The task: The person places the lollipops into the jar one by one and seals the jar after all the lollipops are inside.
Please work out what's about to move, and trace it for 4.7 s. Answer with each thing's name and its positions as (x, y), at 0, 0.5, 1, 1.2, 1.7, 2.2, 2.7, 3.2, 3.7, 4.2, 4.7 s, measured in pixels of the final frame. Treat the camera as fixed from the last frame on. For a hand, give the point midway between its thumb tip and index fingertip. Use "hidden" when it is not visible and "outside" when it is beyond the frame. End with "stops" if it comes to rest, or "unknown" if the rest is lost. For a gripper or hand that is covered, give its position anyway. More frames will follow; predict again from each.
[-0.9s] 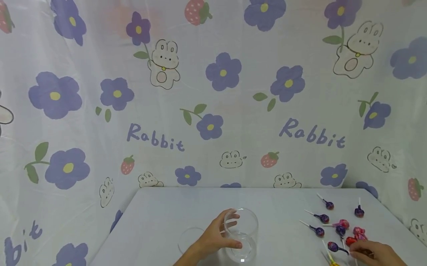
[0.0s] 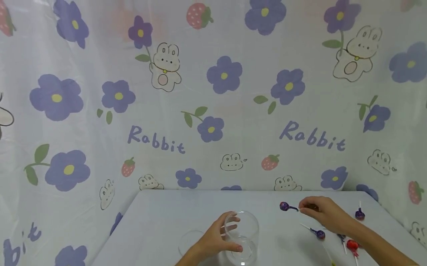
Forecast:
purple lollipop: (285, 206) (254, 211) (235, 223) (233, 226) (230, 238) (239, 246) stops
right hand: (294, 204) (265, 202) (246, 209) (242, 211) (234, 220) (233, 221) (240, 217) (255, 208) (276, 206) (294, 209) (315, 212)

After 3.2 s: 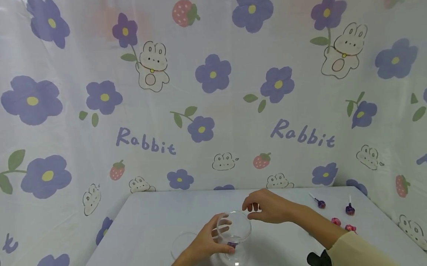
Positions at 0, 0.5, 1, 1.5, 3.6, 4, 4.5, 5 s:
pink lollipop: (353, 237) (353, 237) (353, 237) (353, 237) (353, 235) (341, 223) (322, 210) (298, 205)
right hand: (246, 207) (267, 205) (286, 207) (306, 210) (353, 235) (345, 219) (325, 206) (303, 201)

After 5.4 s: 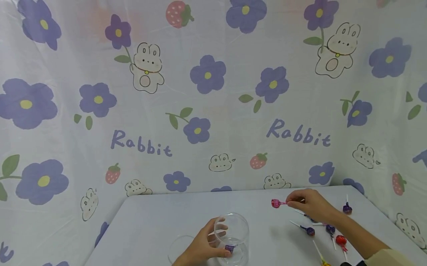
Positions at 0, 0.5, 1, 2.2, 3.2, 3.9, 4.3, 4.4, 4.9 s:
pink lollipop: (276, 203) (250, 205) (226, 221) (222, 246) stops
right hand: (283, 197) (260, 197) (236, 209) (224, 222) (247, 204) (285, 201) (309, 203) (314, 204) (337, 221)

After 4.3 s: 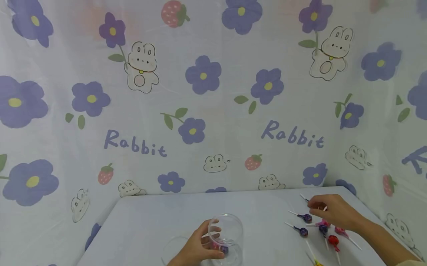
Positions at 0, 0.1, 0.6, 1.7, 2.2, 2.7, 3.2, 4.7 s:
pink lollipop: (340, 230) (340, 230) (340, 230) hidden (326, 213) (294, 204) (266, 201) (215, 237)
right hand: (303, 204) (307, 205) (329, 221) unknown

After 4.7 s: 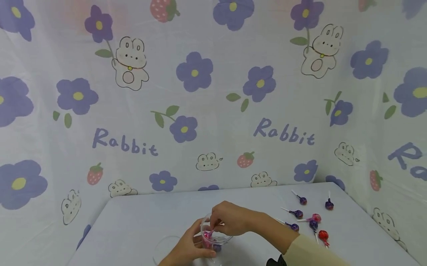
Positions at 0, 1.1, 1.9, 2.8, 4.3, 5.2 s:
pink lollipop: (207, 236) (218, 260) stops
right hand: (217, 222) (215, 222) (232, 208) (266, 200) (317, 238) (328, 238)

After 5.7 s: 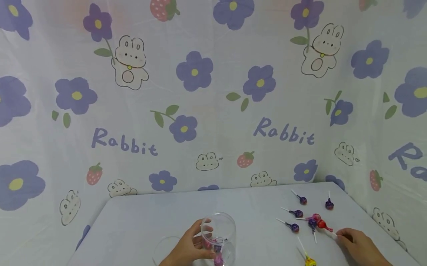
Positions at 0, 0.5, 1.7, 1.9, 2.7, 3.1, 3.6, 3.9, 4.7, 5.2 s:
red lollipop: (322, 225) hidden (251, 199) (242, 202) (217, 218) (211, 230) (210, 238) (209, 247) stops

